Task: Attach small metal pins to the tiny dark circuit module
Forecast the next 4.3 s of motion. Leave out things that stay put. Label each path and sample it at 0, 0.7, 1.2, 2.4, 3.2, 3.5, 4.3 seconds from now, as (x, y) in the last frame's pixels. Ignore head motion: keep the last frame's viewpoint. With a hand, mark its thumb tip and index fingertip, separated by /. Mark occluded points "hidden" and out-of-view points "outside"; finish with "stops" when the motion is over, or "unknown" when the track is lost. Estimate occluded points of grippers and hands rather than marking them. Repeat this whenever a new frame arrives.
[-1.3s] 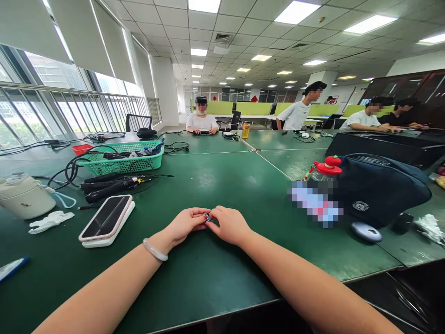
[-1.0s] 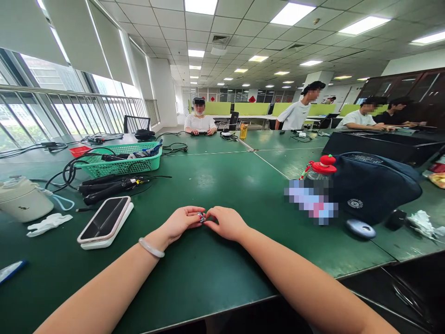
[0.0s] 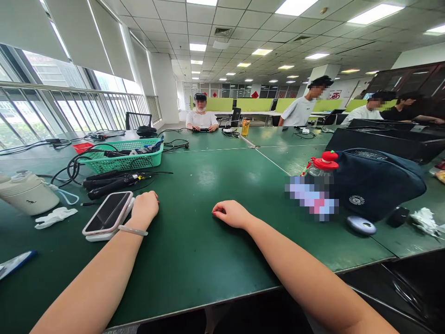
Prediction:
tiny dark circuit module: hidden hidden hidden (204, 206) (206, 206) (206, 208) (194, 207)
left hand: (156, 201)/(156, 199) (159, 194)/(162, 194) (209, 209)/(214, 210) (205, 207)/(205, 200) (208, 213)/(210, 199) (208, 214)/(210, 199) (199, 208)/(202, 202)
right hand: (215, 214)/(214, 215) (215, 214)/(214, 215) (211, 221)/(211, 212) (211, 208)/(208, 208) (209, 206)/(209, 207) (210, 207)/(210, 208) (209, 216)/(205, 211)

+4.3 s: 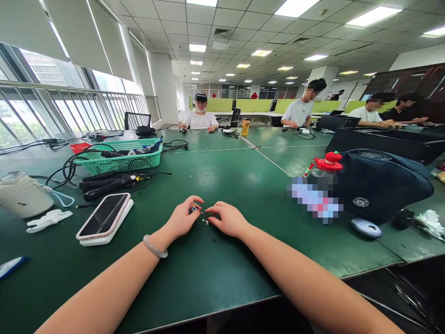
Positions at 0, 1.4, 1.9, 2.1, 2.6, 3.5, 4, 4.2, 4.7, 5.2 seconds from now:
tiny dark circuit module: (194, 210) (201, 214) (201, 213) (200, 211) (201, 213) (200, 216) (199, 213) (199, 212) (203, 216) (204, 217)
small metal pin: (207, 223) (207, 223) (207, 223) (209, 221) (212, 223) (216, 225) hidden hidden hidden hidden
left hand: (199, 210)/(202, 204) (203, 217)/(209, 211) (203, 215)/(208, 209) (202, 215)/(206, 208) (204, 217)/(207, 209) (204, 220)/(207, 211) (202, 217)/(206, 212) (202, 215)/(204, 208) (209, 224)/(210, 214) (209, 225)/(210, 214)
right hand: (209, 219)/(206, 214) (214, 223)/(213, 227) (213, 222)/(213, 224) (213, 219)/(212, 221) (211, 221)/(206, 222) (218, 215)/(215, 217) (217, 225)/(218, 225) (215, 223)/(217, 224) (210, 215)/(207, 218) (208, 219)/(206, 219)

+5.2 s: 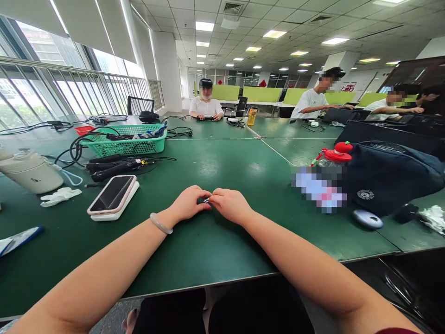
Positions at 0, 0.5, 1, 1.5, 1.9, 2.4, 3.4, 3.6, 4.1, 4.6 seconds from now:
tiny dark circuit module: (207, 200) (200, 193) (200, 193) (201, 193) (206, 196) (207, 198) (204, 190) (207, 193) (209, 196) (210, 196)
tiny black component: (217, 223) (217, 223) (217, 223) (217, 223) (217, 223) (217, 223) (217, 223) (213, 222) (213, 195) hidden
left hand: (211, 207)/(213, 198) (203, 195)/(203, 188) (203, 196)/(201, 192) (204, 197)/(202, 192) (209, 201)/(207, 196) (213, 205)/(210, 199) (206, 191)/(205, 189) (207, 197)/(207, 193) (211, 201)/(210, 196) (211, 198)/(211, 194)
right hand: (211, 202)/(209, 203) (213, 201)/(209, 199) (209, 203)/(209, 201) (211, 204)/(210, 203) (212, 197)/(210, 199) (210, 199)/(209, 199) (217, 219)/(217, 216) (218, 224)/(216, 225) (215, 196)/(215, 197) (214, 197)/(213, 197)

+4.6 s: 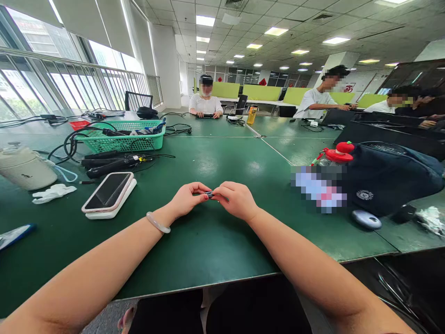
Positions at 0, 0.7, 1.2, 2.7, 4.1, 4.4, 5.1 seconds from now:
right hand: (214, 196)/(213, 196) (221, 199)/(221, 202) (223, 197)/(222, 200) (208, 200)/(213, 199) (216, 196)/(215, 200) (216, 198)/(214, 202) (213, 207)/(212, 199)

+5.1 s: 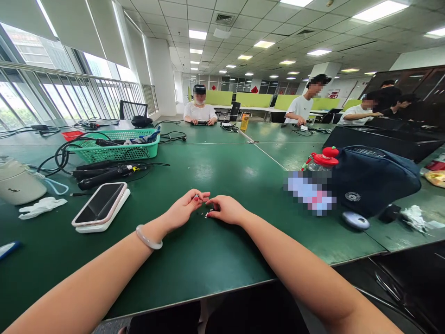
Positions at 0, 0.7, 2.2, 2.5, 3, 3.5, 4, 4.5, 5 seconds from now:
left hand: (202, 196)/(202, 201) (200, 196)/(203, 195) (202, 208)/(209, 196) (202, 207)/(210, 198) (202, 207)/(211, 199) (202, 209)/(207, 199) (200, 206)/(205, 200) stops
right hand: (208, 215)/(207, 207) (209, 213)/(209, 213) (209, 205)/(207, 204) (208, 205)/(208, 204) (207, 204)/(209, 205) (207, 206)/(206, 207) (209, 215)/(207, 215) (213, 207)/(213, 208) (208, 216)/(209, 217)

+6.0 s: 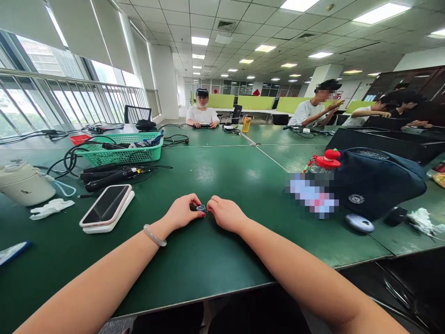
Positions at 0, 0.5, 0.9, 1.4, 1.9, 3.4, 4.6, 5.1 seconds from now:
tiny dark circuit module: (201, 208) (202, 210) (201, 208) (198, 198) (199, 204) (198, 204) (200, 206) (202, 207)
left hand: (205, 214)/(199, 207) (208, 216)/(203, 209) (207, 214)/(202, 207) (202, 201)/(197, 198) (203, 207)/(199, 202) (202, 207)/(198, 204) (203, 210)/(200, 205) (205, 213)/(199, 207)
right hand: (211, 210)/(210, 211) (208, 208)/(207, 209) (207, 207)/(205, 207) (206, 218)/(203, 215) (205, 216)/(206, 216) (206, 223)/(207, 223) (209, 217)/(211, 219) (210, 207)/(209, 209)

